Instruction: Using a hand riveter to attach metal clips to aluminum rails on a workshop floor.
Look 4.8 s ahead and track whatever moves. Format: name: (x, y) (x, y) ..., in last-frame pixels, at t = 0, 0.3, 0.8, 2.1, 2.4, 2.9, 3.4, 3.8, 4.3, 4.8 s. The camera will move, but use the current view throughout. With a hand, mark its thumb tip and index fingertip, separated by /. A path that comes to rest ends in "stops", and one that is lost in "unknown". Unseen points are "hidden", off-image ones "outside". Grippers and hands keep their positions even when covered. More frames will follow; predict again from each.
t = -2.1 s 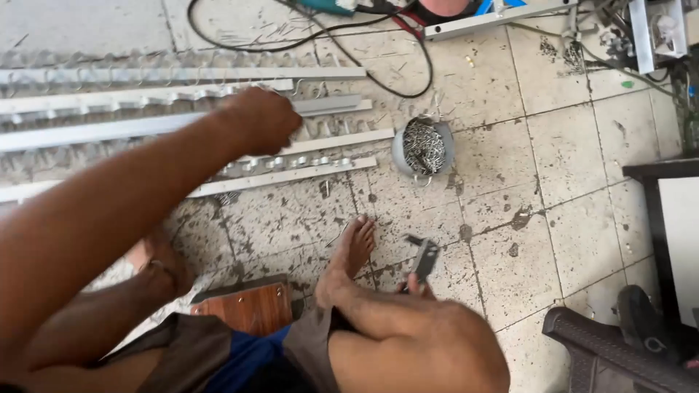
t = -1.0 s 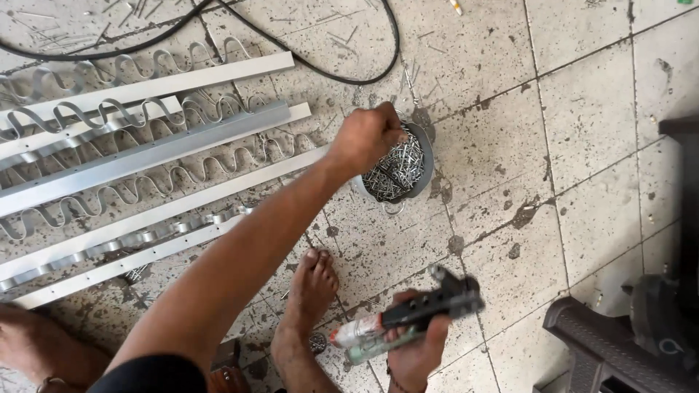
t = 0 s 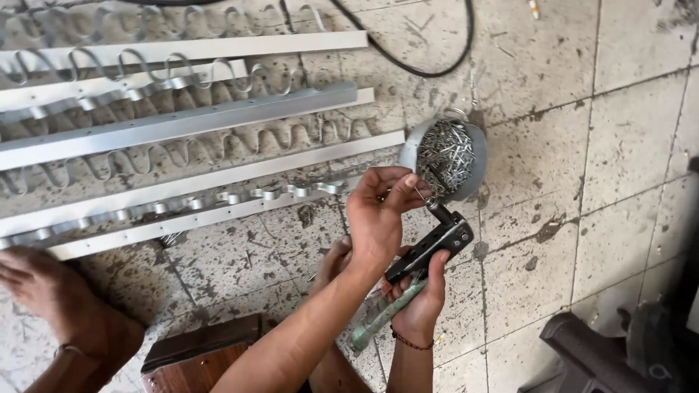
black hand riveter with taped handles: (423, 257) (410, 257) (366, 262) (328, 246) (328, 247) (323, 239) (327, 236) (327, 221) (325, 231) (335, 232)
small silver blind rivet: (418, 192) (397, 191) hidden hidden hidden hidden hidden hidden hidden hidden
left hand: (413, 179)/(407, 175) (387, 177)/(381, 173) (355, 201)/(354, 186) (287, 195)/(298, 191) (293, 196)/(306, 193) (288, 207)/(302, 198) (281, 222)/(289, 208) (337, 231)/(319, 229) (331, 200)/(336, 217) (331, 197)/(337, 214)
right hand: (444, 254)/(399, 255) (432, 255)/(388, 256) (377, 274)/(372, 285) (303, 264)/(354, 247) (305, 263)/(336, 246) (306, 257)/(325, 250) (306, 248)/(327, 247) (318, 256)/(326, 243) (317, 277)/(322, 273) (327, 282)/(334, 287)

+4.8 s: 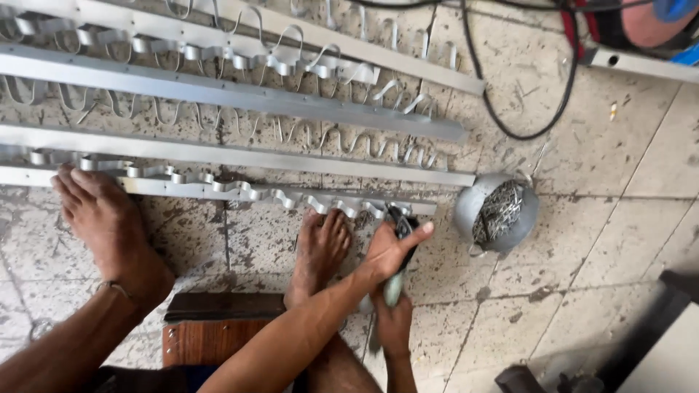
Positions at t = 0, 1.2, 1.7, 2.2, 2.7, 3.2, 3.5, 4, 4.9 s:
black hand riveter with taped handles: (399, 251) (391, 258) (423, 293) (444, 359) (375, 308) (374, 304) (374, 301) (356, 292) (415, 307)
small silver blind rivet: hidden hidden hidden hidden hidden (508, 240) (491, 266) (444, 300) hidden
left hand: (428, 227)/(416, 240) (422, 229)/(405, 229) (439, 256)/(436, 277) (501, 386)/(445, 378) (439, 323)/(392, 336) (438, 327)/(394, 326) (439, 328)/(398, 322) (425, 325)/(385, 314) (444, 271)/(439, 240)
right hand: (367, 291)/(369, 296) (362, 300)/(363, 298) (402, 342)/(397, 343) (498, 238)/(505, 229) (492, 216)/(495, 212) (518, 240)/(523, 246) (501, 265)/(506, 260) (444, 307)/(428, 297) (495, 372)/(461, 297)

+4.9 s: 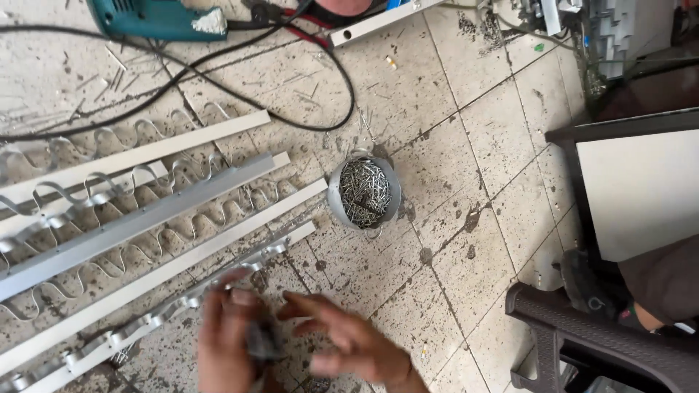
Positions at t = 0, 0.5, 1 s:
black hand riveter with taped handles: (260, 341) (213, 314) (318, 325)
left hand: (260, 294)/(257, 268) (161, 282)/(177, 247) (237, 293)/(220, 268)
right hand: (306, 356)/(274, 308) (280, 362)/(282, 304) (310, 350)/(309, 332)

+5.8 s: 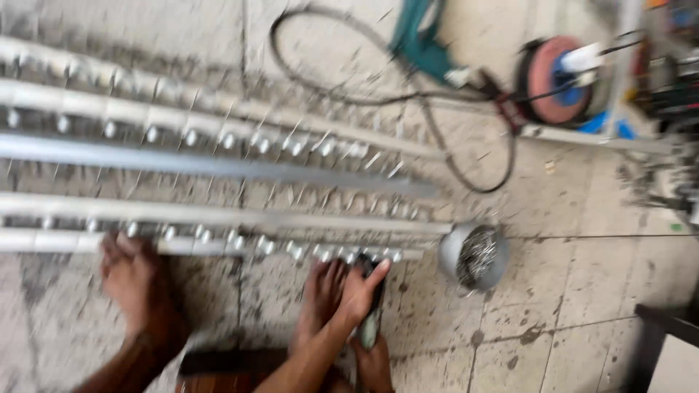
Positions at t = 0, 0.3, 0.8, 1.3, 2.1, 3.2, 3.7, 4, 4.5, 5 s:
black hand riveter with taped handles: (371, 293) (368, 295) (436, 340) hidden hidden (433, 390) (349, 356) (353, 341) (338, 344) outside
left hand: (378, 277)/(368, 274) (383, 268)/(377, 274) (441, 304)/(438, 327) (386, 344)/(380, 314) (245, 255)/(266, 233) (450, 387)/(444, 358) (390, 348)/(356, 362) (399, 337)/(369, 353) (398, 358)/(380, 331) outside
right hand: (348, 339)/(351, 331) (348, 340)/(351, 341) outside unknown

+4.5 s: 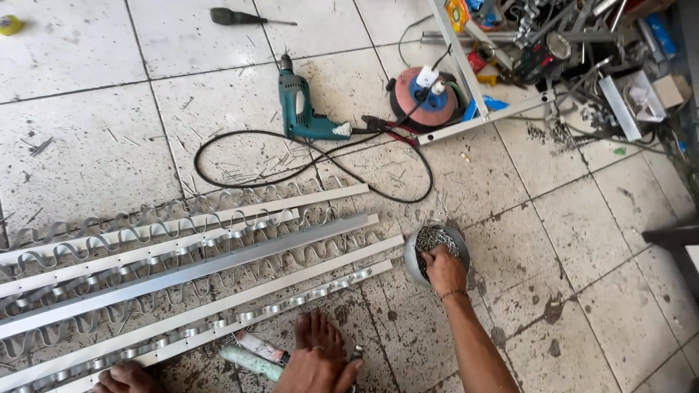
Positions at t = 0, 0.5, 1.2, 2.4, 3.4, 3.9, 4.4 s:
black hand riveter with taped handles: (309, 373) outside outside (315, 331) (321, 333) (359, 341) (328, 340)
small silver blind rivet: hidden (456, 263) outside (366, 307) hidden hidden hidden
left hand: (362, 362)/(349, 350) outside outside (367, 336)/(353, 310) (311, 308)/(318, 293) (311, 303)/(322, 293) (289, 308)/(297, 292)
right hand: (426, 254)/(433, 255) (459, 265)/(460, 250) outside (365, 314)/(369, 297) outside/(347, 372) outside/(358, 384) (319, 373)/(326, 354)

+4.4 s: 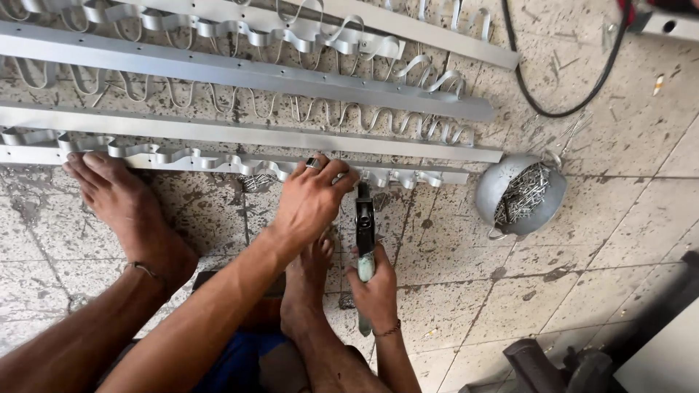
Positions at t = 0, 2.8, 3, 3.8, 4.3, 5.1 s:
black hand riveter with taped handles: (365, 231) (373, 229) (377, 225) (414, 292) (408, 339) (361, 290)
left hand: (340, 183)/(358, 169) (395, 192)/(391, 207) (383, 197)/(379, 197) (411, 254)/(422, 272) (482, 384)/(418, 364) (426, 322)/(380, 313)

